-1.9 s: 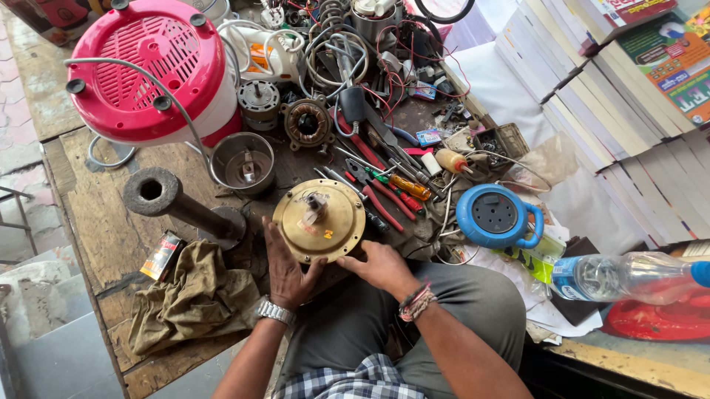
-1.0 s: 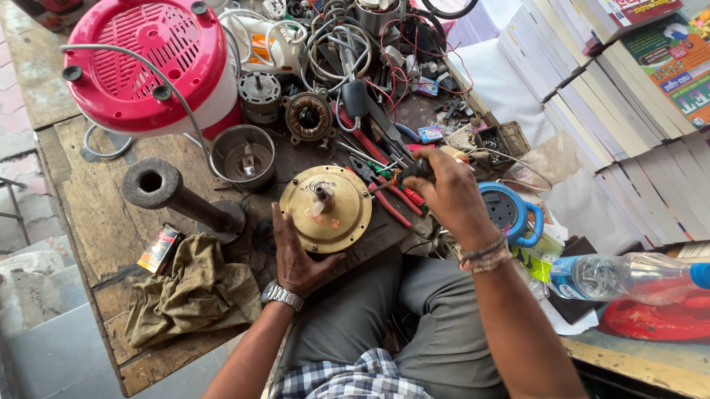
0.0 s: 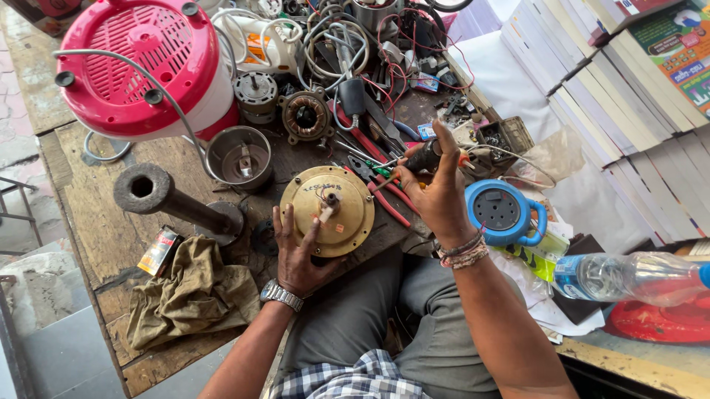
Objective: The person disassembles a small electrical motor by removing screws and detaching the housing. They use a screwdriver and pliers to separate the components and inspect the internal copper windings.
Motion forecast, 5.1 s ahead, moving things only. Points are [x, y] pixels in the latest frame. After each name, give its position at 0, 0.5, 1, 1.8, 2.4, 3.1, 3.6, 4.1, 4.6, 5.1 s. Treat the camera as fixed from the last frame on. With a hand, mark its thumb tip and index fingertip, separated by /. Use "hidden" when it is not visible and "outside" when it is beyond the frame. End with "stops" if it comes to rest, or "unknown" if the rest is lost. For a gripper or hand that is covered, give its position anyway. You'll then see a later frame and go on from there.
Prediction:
black-handled screwdriver: [408, 166] [401, 172] [392, 172] [388, 171] [389, 166] [368, 208] [343, 222] [318, 239] [321, 231] [321, 232]
left hand: [342, 259]/[318, 216] [343, 260]/[320, 218] [343, 260]/[319, 218] [342, 258]/[307, 217] [342, 258]/[304, 218] [342, 258]/[289, 218] [342, 257]/[291, 217] stops
right hand: [399, 169]/[437, 121] [388, 177]/[417, 135] [374, 180]/[388, 142] [393, 158]/[394, 135] [381, 156]/[396, 130] [355, 221]/[382, 177] [332, 231]/[355, 189] [310, 253]/[303, 227] [307, 261]/[307, 235] [311, 249]/[309, 229]

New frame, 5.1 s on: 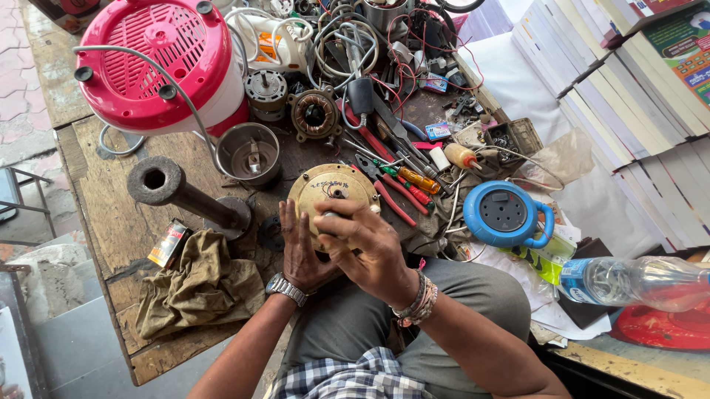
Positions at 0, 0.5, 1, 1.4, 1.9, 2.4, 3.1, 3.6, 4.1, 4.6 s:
black-handled screwdriver: [330, 223] [323, 229] [330, 225] [403, 178] [396, 166] [391, 172] [376, 173] [369, 173] [374, 162] [405, 172]
left hand: [348, 249]/[304, 211] [349, 256]/[303, 214] [340, 251]/[302, 211] [305, 237]/[277, 181] [336, 248]/[292, 202] [340, 246]/[301, 198] [340, 246]/[300, 199] [339, 246]/[299, 199] [339, 247]/[297, 199] [313, 245]/[282, 197]
right hand: [319, 240]/[317, 219] [310, 254]/[321, 216] [318, 234]/[321, 197] [398, 181]/[443, 139] [390, 172]/[416, 140] [385, 177]/[405, 152] [371, 179]/[379, 156] [352, 186]/[363, 149] [370, 174]/[371, 149] [427, 183]/[438, 175]

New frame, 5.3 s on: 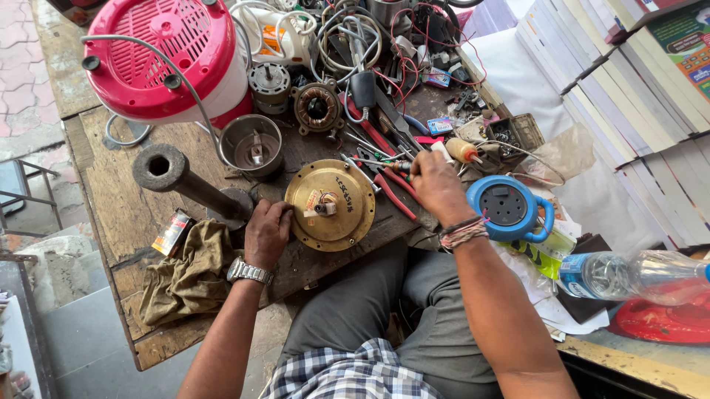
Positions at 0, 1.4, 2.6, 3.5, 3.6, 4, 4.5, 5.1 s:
black-handled screwdriver: [404, 166] hidden [391, 189] stops
left hand: [290, 213]/[288, 206] [288, 229]/[287, 229] [311, 250]/[317, 248] [270, 197]/[268, 191] [276, 196]/[273, 190] [332, 215]/[323, 197] [325, 196]/[322, 186] [324, 186]/[321, 177]
right hand: [413, 173]/[416, 167] [354, 169]/[352, 162] [338, 231]/[339, 222] [393, 204]/[389, 177] [394, 203]/[392, 176] [399, 202]/[401, 180] [400, 200]/[403, 180] [446, 156]/[450, 149]

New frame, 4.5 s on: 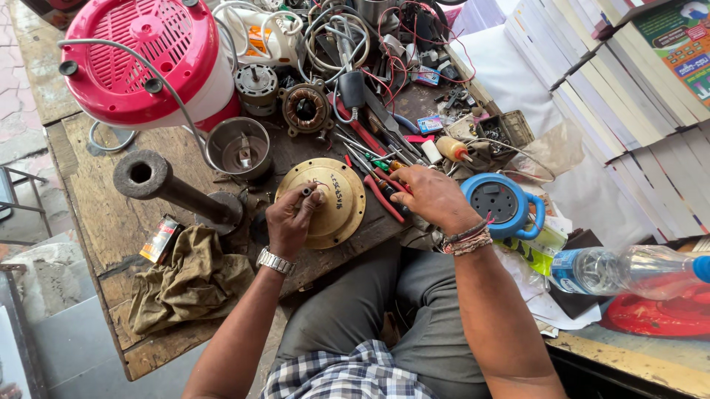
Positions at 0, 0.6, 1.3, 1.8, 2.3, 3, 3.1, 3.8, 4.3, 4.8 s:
black-handled screwdriver: [384, 185] [384, 185] [384, 185] [384, 185] [384, 185] [384, 185] [384, 185] [379, 180] [379, 189] [359, 234]
left hand: [317, 196]/[314, 186] [315, 186]/[313, 177] [317, 183]/[315, 176] [318, 180]/[316, 176] [317, 182]/[315, 179] [321, 191]/[313, 172] stops
right hand: [392, 199]/[395, 178] [439, 154]/[442, 147] [419, 180]/[422, 174] [401, 176]/[402, 173] [395, 187]/[405, 169] [406, 187]/[407, 169] [405, 173]/[405, 163] [385, 193]/[388, 186] [381, 203]/[394, 184] [371, 248]/[367, 241]

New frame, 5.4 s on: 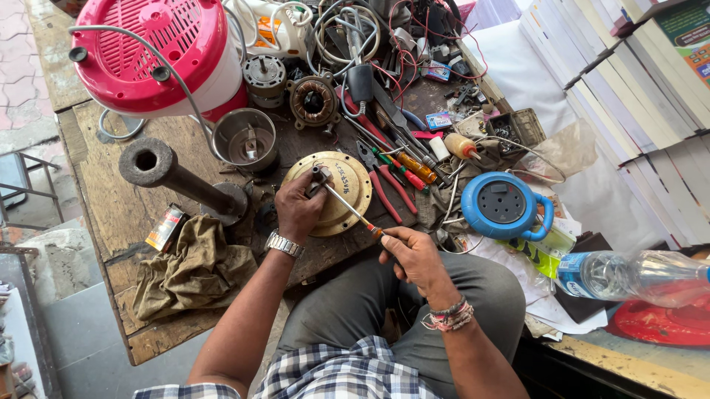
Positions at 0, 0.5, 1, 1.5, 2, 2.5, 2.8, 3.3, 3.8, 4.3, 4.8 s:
black-handled screwdriver: [374, 229] [372, 228] [382, 224] [388, 211] [391, 209] [390, 213] [388, 214] [388, 210] [390, 212] [385, 214] [400, 208]
right hand: [386, 238]/[379, 235] [383, 236]/[376, 231] [390, 235]/[412, 203] [408, 222]/[426, 192] [414, 225]/[423, 200] [422, 216]/[416, 203] [423, 219]/[421, 198] [406, 222]/[420, 199] [407, 227]/[426, 198] [404, 227]/[417, 203] [412, 223]/[418, 202]

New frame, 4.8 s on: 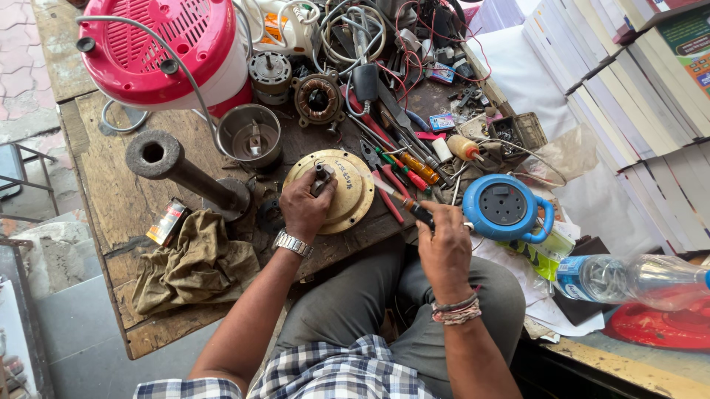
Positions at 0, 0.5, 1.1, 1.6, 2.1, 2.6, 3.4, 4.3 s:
black-handled screwdriver: [412, 206] [398, 185] [391, 179] stops
left hand: [334, 180]/[325, 169] [337, 187]/[324, 163] [326, 203]/[308, 187] [330, 217]/[320, 210] [331, 217]/[323, 215] [332, 210]/[322, 212] [325, 186]/[318, 187] [319, 190]/[317, 188]
right hand: [418, 222]/[424, 202] [405, 209]/[396, 193] [390, 216]/[388, 199] [366, 222]/[366, 216] [363, 227]/[361, 218] [359, 229]/[357, 219] [356, 192]/[357, 184] [333, 183]/[339, 181]

